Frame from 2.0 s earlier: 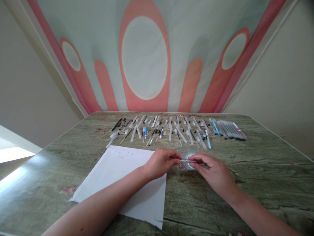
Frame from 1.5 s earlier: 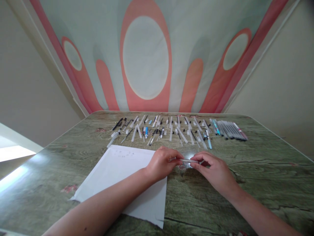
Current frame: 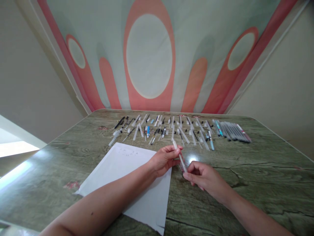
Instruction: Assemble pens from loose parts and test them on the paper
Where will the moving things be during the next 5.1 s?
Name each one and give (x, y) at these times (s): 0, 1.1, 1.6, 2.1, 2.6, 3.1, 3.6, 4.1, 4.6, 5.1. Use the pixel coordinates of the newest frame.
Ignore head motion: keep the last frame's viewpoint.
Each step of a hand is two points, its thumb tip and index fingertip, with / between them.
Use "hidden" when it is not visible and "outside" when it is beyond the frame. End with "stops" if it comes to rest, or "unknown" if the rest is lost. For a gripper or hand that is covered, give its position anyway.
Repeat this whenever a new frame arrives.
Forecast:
clear pen barrel: (184, 167) (189, 160) (189, 160) (189, 159) (188, 158) (189, 160) stops
thin white pen refill: (180, 157) (179, 153) (178, 151) (178, 151) (176, 148) (178, 151) (180, 151) (180, 150) (179, 153) (179, 153)
frosted white pen grip: (175, 144) (167, 143) (166, 142) (166, 141) (164, 140) (169, 142) (171, 142) (173, 140) (172, 143) (171, 143)
left hand: (181, 151)/(182, 150) (175, 145)/(175, 145) (173, 144)/(175, 145) (173, 144)/(174, 144) (171, 142)/(172, 143) (177, 146)/(178, 146) (179, 147)/(180, 144) (178, 146)/(181, 142) (178, 147)/(182, 142) (178, 146)/(178, 146)
right hand: (184, 175)/(189, 177) (192, 163)/(193, 170) (193, 163)/(194, 167) (192, 162)/(193, 170) (192, 162)/(192, 169) (190, 164)/(191, 167) (192, 165)/(194, 172) (191, 164)/(194, 174) stops

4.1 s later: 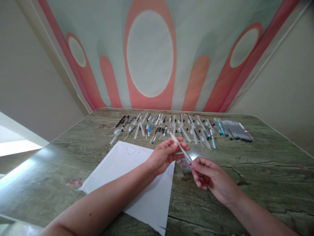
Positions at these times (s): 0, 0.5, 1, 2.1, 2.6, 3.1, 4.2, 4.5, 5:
left hand: (180, 144)/(183, 140) (180, 145)/(183, 141) (179, 145)/(179, 145) (181, 147)/(181, 146) (180, 146)/(181, 148) (183, 150)/(184, 150) (185, 150)/(184, 151) (184, 151)/(187, 149) (183, 148)/(187, 150)
right hand: (193, 162)/(196, 172) (192, 164)/(195, 173) (192, 164)/(193, 172) (190, 166)/(192, 174) (191, 164)/(193, 169) (191, 164)/(194, 171) (189, 167)/(192, 174) (191, 166)/(193, 175) (192, 164)/(194, 173)

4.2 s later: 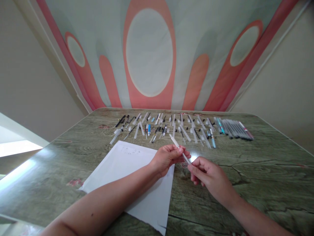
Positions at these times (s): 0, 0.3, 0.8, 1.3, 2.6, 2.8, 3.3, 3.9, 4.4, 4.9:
clear pen barrel: (188, 161) (187, 161) (188, 159) (191, 156) (198, 159) (198, 159) (194, 155) (190, 157) (189, 161) (193, 153)
thin white pen refill: (182, 153) (182, 151) (183, 149) (182, 149) (193, 168) (193, 168) (191, 167) (185, 150) (184, 151) (182, 147)
frosted white pen grip: (175, 142) (176, 140) (177, 138) (170, 141) (187, 180) (186, 178) (189, 175) (178, 141) (179, 142) (171, 141)
left hand: (184, 149)/(184, 150) (184, 151)/(187, 149) (183, 147)/(187, 149) (182, 147)/(182, 145) (198, 170)/(198, 175) (198, 169)/(195, 176) (193, 161)/(198, 169) (185, 149)/(188, 146) (186, 151)/(188, 150) (181, 147)/(181, 145)
right hand: (189, 167)/(192, 174) (191, 166)/(193, 175) (192, 164)/(194, 172) (194, 160)/(194, 163) (203, 156)/(197, 154) (203, 156)/(197, 152) (202, 154)/(197, 145) (195, 160)/(189, 162) (191, 164)/(188, 167) (195, 159)/(194, 152)

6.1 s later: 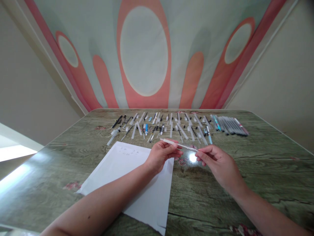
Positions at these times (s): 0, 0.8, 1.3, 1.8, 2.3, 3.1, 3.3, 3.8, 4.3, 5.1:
clear pen barrel: (192, 149) (192, 149) (192, 150) (190, 151) (189, 153) (185, 159) (185, 158) (187, 156) stops
right hand: (199, 153)/(199, 154) (200, 153)/(198, 153) (200, 154)/(199, 154) (198, 154)/(195, 154) (195, 156)/(192, 157) (187, 164)/(183, 165) (186, 164)/(184, 163) (188, 161)/(188, 159) (189, 160)/(185, 161) (191, 159)/(192, 162)

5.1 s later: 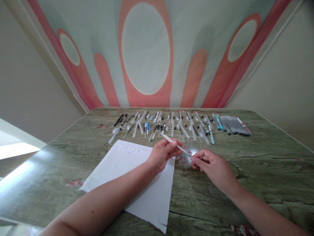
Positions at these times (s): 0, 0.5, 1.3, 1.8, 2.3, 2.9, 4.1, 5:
thin white pen refill: (178, 146) (177, 146) (176, 145) (174, 142) (168, 139) (186, 163) (226, 232) (195, 180)
frosted white pen grip: (168, 138) (168, 138) (166, 138) (164, 136) (159, 134) (176, 144) (183, 143) (183, 143)
white sheet of paper: (136, 176) (136, 176) (136, 176) (136, 176) (136, 176) (136, 176) (136, 176) (130, 174)
left hand: (178, 143)/(177, 142) (176, 142)/(176, 142) (178, 142)/(174, 142) (172, 137)/(171, 139) (168, 135)/(167, 137) (185, 151)/(184, 148) outside/(223, 222) (189, 154)/(187, 153)

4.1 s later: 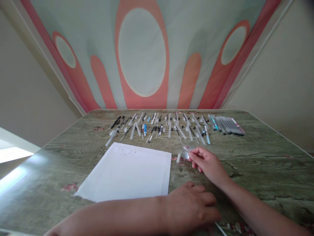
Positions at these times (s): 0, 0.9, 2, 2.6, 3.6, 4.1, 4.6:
thin white pen refill: (221, 229) (191, 180) stops
left hand: (217, 235)/(219, 220) (186, 154)/(183, 154) (183, 155)/(182, 153) (184, 152)/(180, 152) (182, 150)/(179, 150) (183, 155)/(185, 156) (184, 157)/(185, 156)

